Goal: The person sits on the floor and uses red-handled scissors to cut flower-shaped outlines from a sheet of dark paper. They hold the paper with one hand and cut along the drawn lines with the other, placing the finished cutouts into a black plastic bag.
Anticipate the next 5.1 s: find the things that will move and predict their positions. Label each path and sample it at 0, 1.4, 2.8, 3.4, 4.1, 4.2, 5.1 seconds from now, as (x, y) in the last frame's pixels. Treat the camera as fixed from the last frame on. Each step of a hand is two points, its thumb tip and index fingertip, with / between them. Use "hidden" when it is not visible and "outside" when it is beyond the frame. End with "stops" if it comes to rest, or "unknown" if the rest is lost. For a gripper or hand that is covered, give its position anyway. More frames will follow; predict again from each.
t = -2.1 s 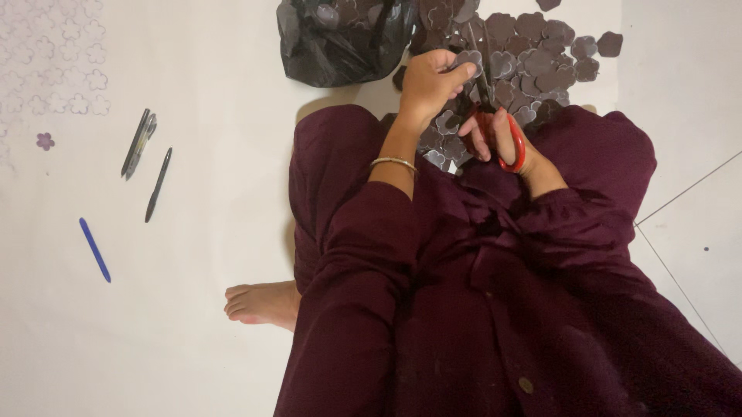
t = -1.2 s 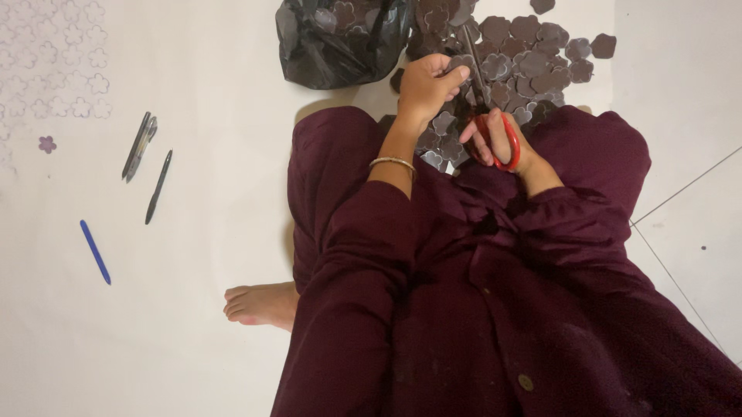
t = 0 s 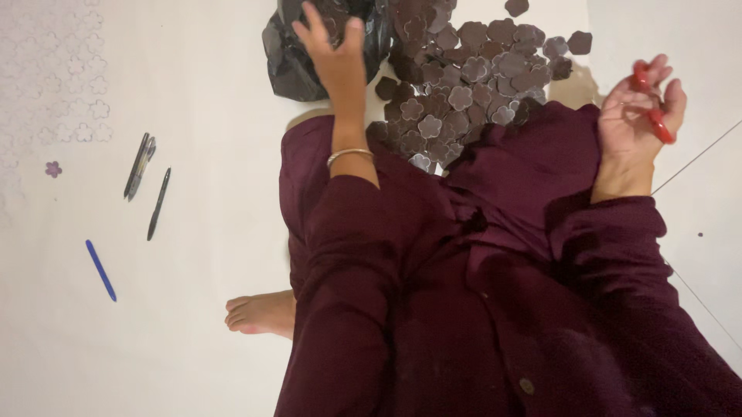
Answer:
red-handled scissors: (652, 102) (634, 96) (562, 37) (535, 43) (560, 60) (558, 60) (534, 73)
dark paper flower cutout: hidden hidden hidden hidden (460, 73) (463, 73) (471, 88)
pile of dark paper flowers: (466, 87) (466, 87) (467, 61) (455, 55) stops
left hand: (353, 25)/(307, 2) (422, 141)/(420, 91) (440, 145)/(444, 122) (441, 133)/(445, 111) (460, 77)/(460, 58) (460, 81)/(464, 54) (453, 93)/(456, 76)
right hand: (675, 72)/(667, 64) (647, 64)/(636, 61) (543, 45)/(566, 31) (505, 75)/(511, 54) (517, 75)/(528, 57) (513, 76)/(523, 59) (489, 94)/(500, 73)

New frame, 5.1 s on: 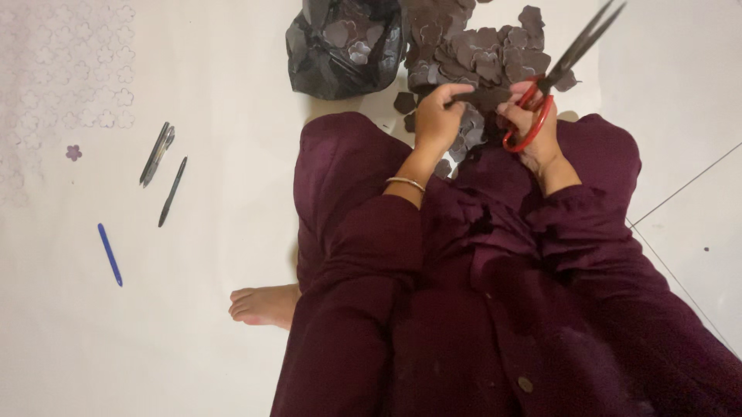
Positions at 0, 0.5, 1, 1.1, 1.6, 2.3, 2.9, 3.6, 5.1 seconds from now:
red-handled scissors: (545, 86) (551, 87) (543, 90) (544, 88) (559, 85) stops
dark paper flower cutout: (482, 98) (486, 98) (487, 104) (486, 103) (366, 35) hidden hidden hidden hidden
pile of dark paper flowers: (473, 63) (473, 63) (473, 63) (473, 63) (473, 63) (470, 72) (467, 79) stops
left hand: (464, 102)/(468, 86) (481, 106)/(476, 89) (484, 103)/(485, 100) (479, 100)/(483, 99) (385, 50)/(366, 26) (454, 91)/(451, 79) (434, 143)/(431, 135) (403, 110)/(384, 82) (456, 187)/(456, 174)
right hand: (500, 105)/(511, 85) (503, 110)/(513, 89) (500, 109)/(510, 95) (503, 105)/(511, 96) (517, 97)/(520, 90) (521, 95)/(524, 85) (521, 95)/(526, 86) (529, 92)/(531, 86) (527, 86)/(530, 79)

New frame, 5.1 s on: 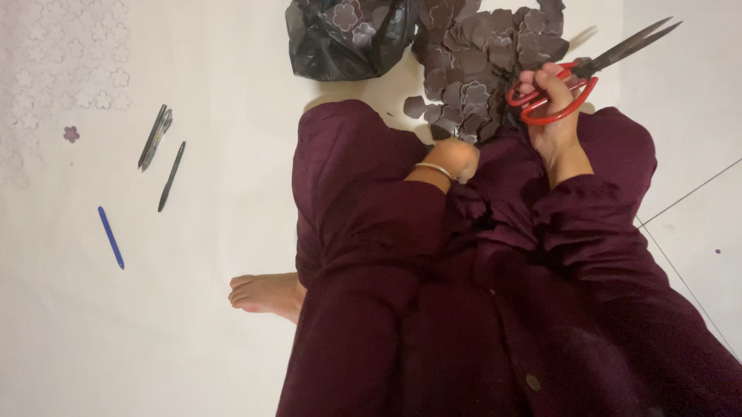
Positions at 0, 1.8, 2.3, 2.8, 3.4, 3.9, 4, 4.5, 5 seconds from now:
red-handled scissors: (579, 72) (580, 73) (582, 74) (585, 75) (587, 75) (588, 78) (586, 78) (572, 75) (561, 72)
dark paper flower cutout: hidden hidden hidden hidden hidden (476, 89) (470, 76) (475, 74) (470, 69)
pile of dark paper flowers: (478, 66) (478, 66) (478, 66) (478, 66) (482, 53) (485, 46) stops
left hand: (462, 176)/(463, 162) outside unknown
right hand: (542, 72)/(546, 64) (548, 69)/(551, 65) (548, 70)/(550, 65) (549, 71)/(552, 65) (554, 66)/(555, 61) (554, 67)/(554, 60) (554, 67)/(554, 60) (534, 75)/(538, 67) (511, 96)/(519, 76)

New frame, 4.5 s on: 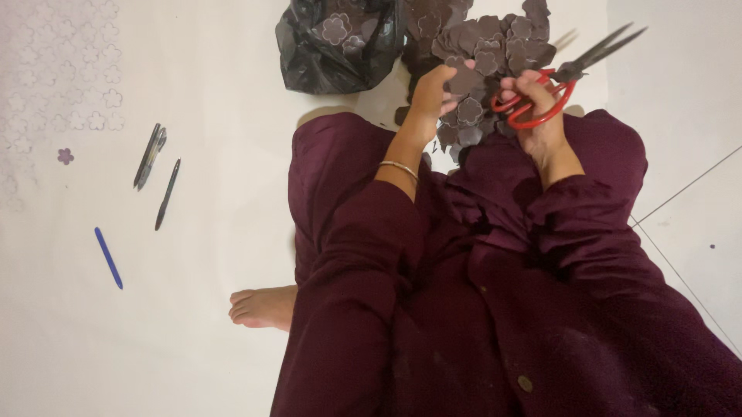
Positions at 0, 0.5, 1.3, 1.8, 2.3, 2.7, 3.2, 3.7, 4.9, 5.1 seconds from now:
red-handled scissors: (559, 78) (548, 75) (558, 79) (532, 79) (493, 97) stops
dark paper flower cutout: (464, 80) (459, 75) (487, 89) (472, 68) (475, 62) (476, 61) (476, 60) (477, 62) (474, 61) (470, 61)
left hand: (454, 65)/(465, 64) (477, 83)/(473, 68) (483, 93)/(482, 78) (469, 71)/(465, 62) (474, 66)/(465, 62) (474, 66)/(465, 62) (476, 67)/(467, 62) (477, 68)/(471, 55) (475, 65)/(467, 52) (468, 63)/(461, 51)
right hand: (522, 79)/(525, 71) (500, 100)/(507, 80) (511, 94)/(519, 74) (511, 85)/(491, 86) (488, 105)/(463, 116) (485, 110)/(460, 123) (489, 106)/(463, 123) (490, 109)/(461, 122) (505, 104)/(469, 130) (507, 102)/(466, 123)

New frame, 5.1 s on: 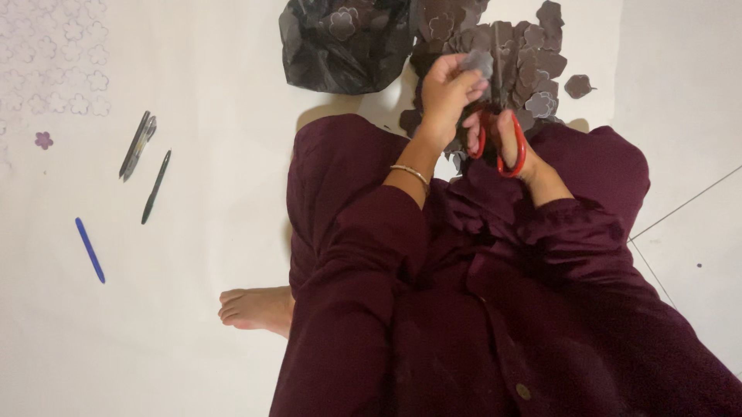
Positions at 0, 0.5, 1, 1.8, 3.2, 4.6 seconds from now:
red-handled scissors: (499, 107) (539, 90) (530, 90) (529, 92) (544, 87) (537, 89)
dark paper flower cutout: hidden hidden (464, 91) (491, 99) hidden hidden
left hand: (475, 68)/(468, 54) (443, 88)/(445, 56) (464, 79)/(462, 70) (481, 100)/(496, 91) (445, 62)/(452, 37) (491, 98)/(490, 90)
right hand: (513, 111)/(469, 128) (563, 88)/(504, 99) (529, 87)/(493, 101) (502, 100)/(496, 115) (522, 88)/(508, 100) (502, 102)/(500, 111)

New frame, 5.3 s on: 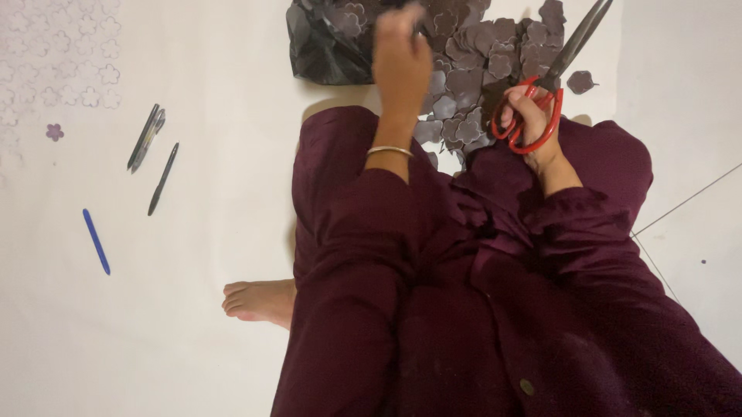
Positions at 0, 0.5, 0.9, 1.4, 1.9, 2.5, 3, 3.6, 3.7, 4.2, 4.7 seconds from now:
red-handled scissors: (545, 83) (546, 84) (535, 82) (526, 90) (532, 84) (548, 80) (537, 81) (541, 83) (542, 85) (540, 86) (548, 83)
dark paper flower cutout: hidden (443, 74) (469, 79) (477, 105) (446, 46) hidden hidden hidden hidden hidden hidden
dark paper flower cutout: hidden hidden hidden hidden hidden hidden (469, 82) (496, 90) (496, 93) (494, 92) (430, 39)
left hand: (420, 39)/(418, 15) (455, 95)/(458, 78) (464, 80)/(472, 70) (466, 100)/(477, 95) (437, 60)/(437, 44) (449, 124)/(449, 94) (467, 82)/(465, 73) (483, 94)/(489, 86) (482, 94)/(493, 84) (493, 90)/(494, 78) (432, 51)/(430, 32)
right hand: (516, 93)/(508, 96) (515, 94)/(508, 96) (505, 94)/(500, 105) (496, 108)/(490, 112) (502, 101)/(494, 105) (518, 93)/(509, 96) (504, 95)/(501, 97) (507, 95)/(499, 99) (507, 98)/(502, 101) (508, 100)/(498, 102) (517, 95)/(507, 94)

